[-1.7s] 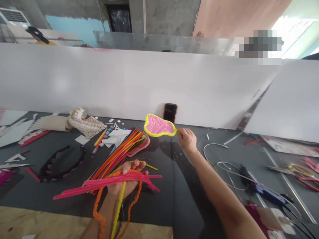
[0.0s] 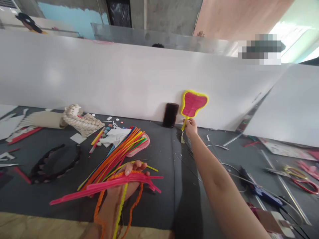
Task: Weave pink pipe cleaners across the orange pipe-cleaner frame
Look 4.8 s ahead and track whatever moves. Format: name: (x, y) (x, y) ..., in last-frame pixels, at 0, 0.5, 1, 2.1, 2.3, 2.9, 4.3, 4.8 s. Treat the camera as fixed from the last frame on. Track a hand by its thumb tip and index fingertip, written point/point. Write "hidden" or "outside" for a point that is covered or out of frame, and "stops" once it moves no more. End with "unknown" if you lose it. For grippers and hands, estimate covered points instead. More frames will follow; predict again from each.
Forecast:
orange pipe-cleaner frame with pink strands and yellow stem: (122, 201) (117, 213) outside (167, 217) (170, 218) (169, 216) (171, 210) (170, 208)
left hand: (120, 176)/(126, 175) (115, 178)/(125, 175) (137, 184)/(140, 180) (165, 190)/(172, 174) (166, 189)/(172, 172) (165, 184)/(169, 177) (177, 214)/(174, 187) (176, 212)/(173, 184)
right hand: (183, 118)/(184, 116) (191, 126)/(190, 123) (189, 186)/(181, 175) (192, 180)/(185, 173) (185, 182)/(181, 175) (171, 186)/(170, 179) (179, 179)/(178, 173) (194, 178)/(191, 176)

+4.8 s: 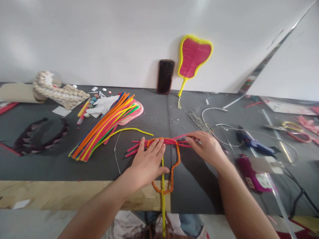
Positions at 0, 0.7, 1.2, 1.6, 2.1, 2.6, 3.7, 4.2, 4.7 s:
orange pipe-cleaner frame with pink strands and yellow stem: (163, 165) (161, 162) (161, 162) (161, 162) (161, 162) (160, 163) (146, 158) (127, 176) (159, 166)
left hand: (169, 168)/(167, 146) (153, 144)/(157, 135) (135, 141)/(137, 142) (137, 138)/(136, 141) (136, 139)/(134, 142) (138, 138)/(139, 139) (146, 144)/(141, 156) (137, 153)/(129, 169) (156, 152)/(155, 158)
right hand: (188, 138)/(185, 137) (193, 134)/(188, 130) (158, 168)/(153, 152) (157, 169)/(153, 153) (155, 169)/(152, 152) (156, 169)/(152, 153) (204, 127)/(198, 122) (190, 133)/(183, 131) (184, 146)/(178, 144)

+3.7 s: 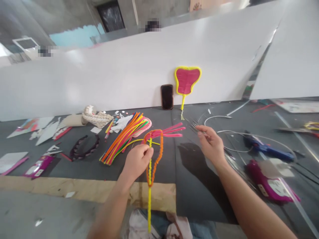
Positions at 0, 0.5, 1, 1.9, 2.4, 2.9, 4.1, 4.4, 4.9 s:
pink fan with yellow rim and handle: (186, 81) (186, 81) (186, 81) (186, 81) (186, 81) (186, 81) (186, 81) (202, 96) (209, 87)
orange pipe-cleaner frame with pink strands and yellow stem: (151, 157) (135, 163) (161, 164) (166, 167) stops
left hand: (151, 148)/(148, 158) (142, 151)/(137, 163) (160, 155)/(160, 161) (174, 166)/(173, 152) stops
right hand: (199, 133)/(195, 129) (187, 138)/(183, 138) (181, 149)/(178, 149) (180, 148)/(179, 150) (183, 149)/(183, 153) (178, 146)/(188, 148) (185, 124)/(184, 122) (186, 104)/(188, 103) (191, 99)/(196, 96)

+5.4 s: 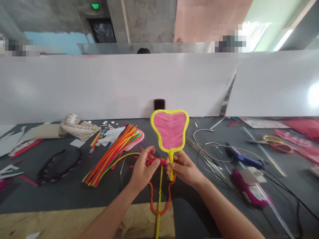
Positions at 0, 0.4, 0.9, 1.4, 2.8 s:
pink fan with yellow rim and handle: (170, 131) (159, 147) (158, 147) (155, 147) (153, 148)
left hand: (158, 159)/(155, 148) (158, 154)/(155, 147) (157, 157)/(156, 152) (156, 157)/(153, 149) (150, 158)/(149, 152)
right hand: (172, 165)/(170, 152) (164, 185)/(158, 170) (164, 187)/(158, 172) (163, 185)/(157, 170) (163, 183)/(159, 170)

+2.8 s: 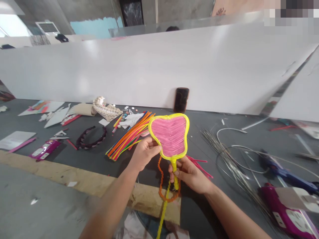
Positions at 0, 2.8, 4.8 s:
pink fan with yellow rim and handle: (170, 136) (204, 84) (206, 82)
right hand: (174, 172)/(171, 160) (198, 101)/(202, 96) (204, 90)/(204, 84)

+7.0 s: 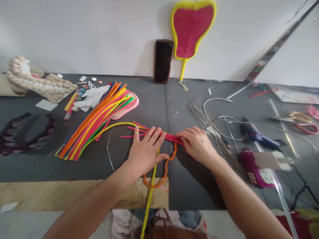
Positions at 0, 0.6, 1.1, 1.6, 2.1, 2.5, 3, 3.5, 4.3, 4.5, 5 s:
orange pipe-cleaner frame with pink strands and yellow stem: (157, 159) (157, 159) (157, 159) (157, 159) (160, 158) (162, 158) (165, 163) (162, 163) (150, 139) (138, 144) (126, 149)
left hand: (169, 155)/(166, 134) (169, 154)/(167, 134) (170, 155)/(167, 134) (170, 155)/(168, 135) (158, 145)/(156, 129) (158, 149)/(158, 134) (158, 141)/(157, 129) (154, 138)/(154, 133) (127, 130)/(131, 122) (129, 131)/(138, 132) (114, 124)/(119, 127)
right hand: (182, 137)/(175, 138) (180, 137)/(178, 139) (185, 139)/(178, 140) (180, 143)/(171, 137) (185, 140)/(175, 135) (175, 137)/(171, 135) (175, 136)/(166, 132) (223, 123)/(214, 113) (143, 158)/(152, 160) (138, 152)/(149, 159) (132, 154)/(139, 162)

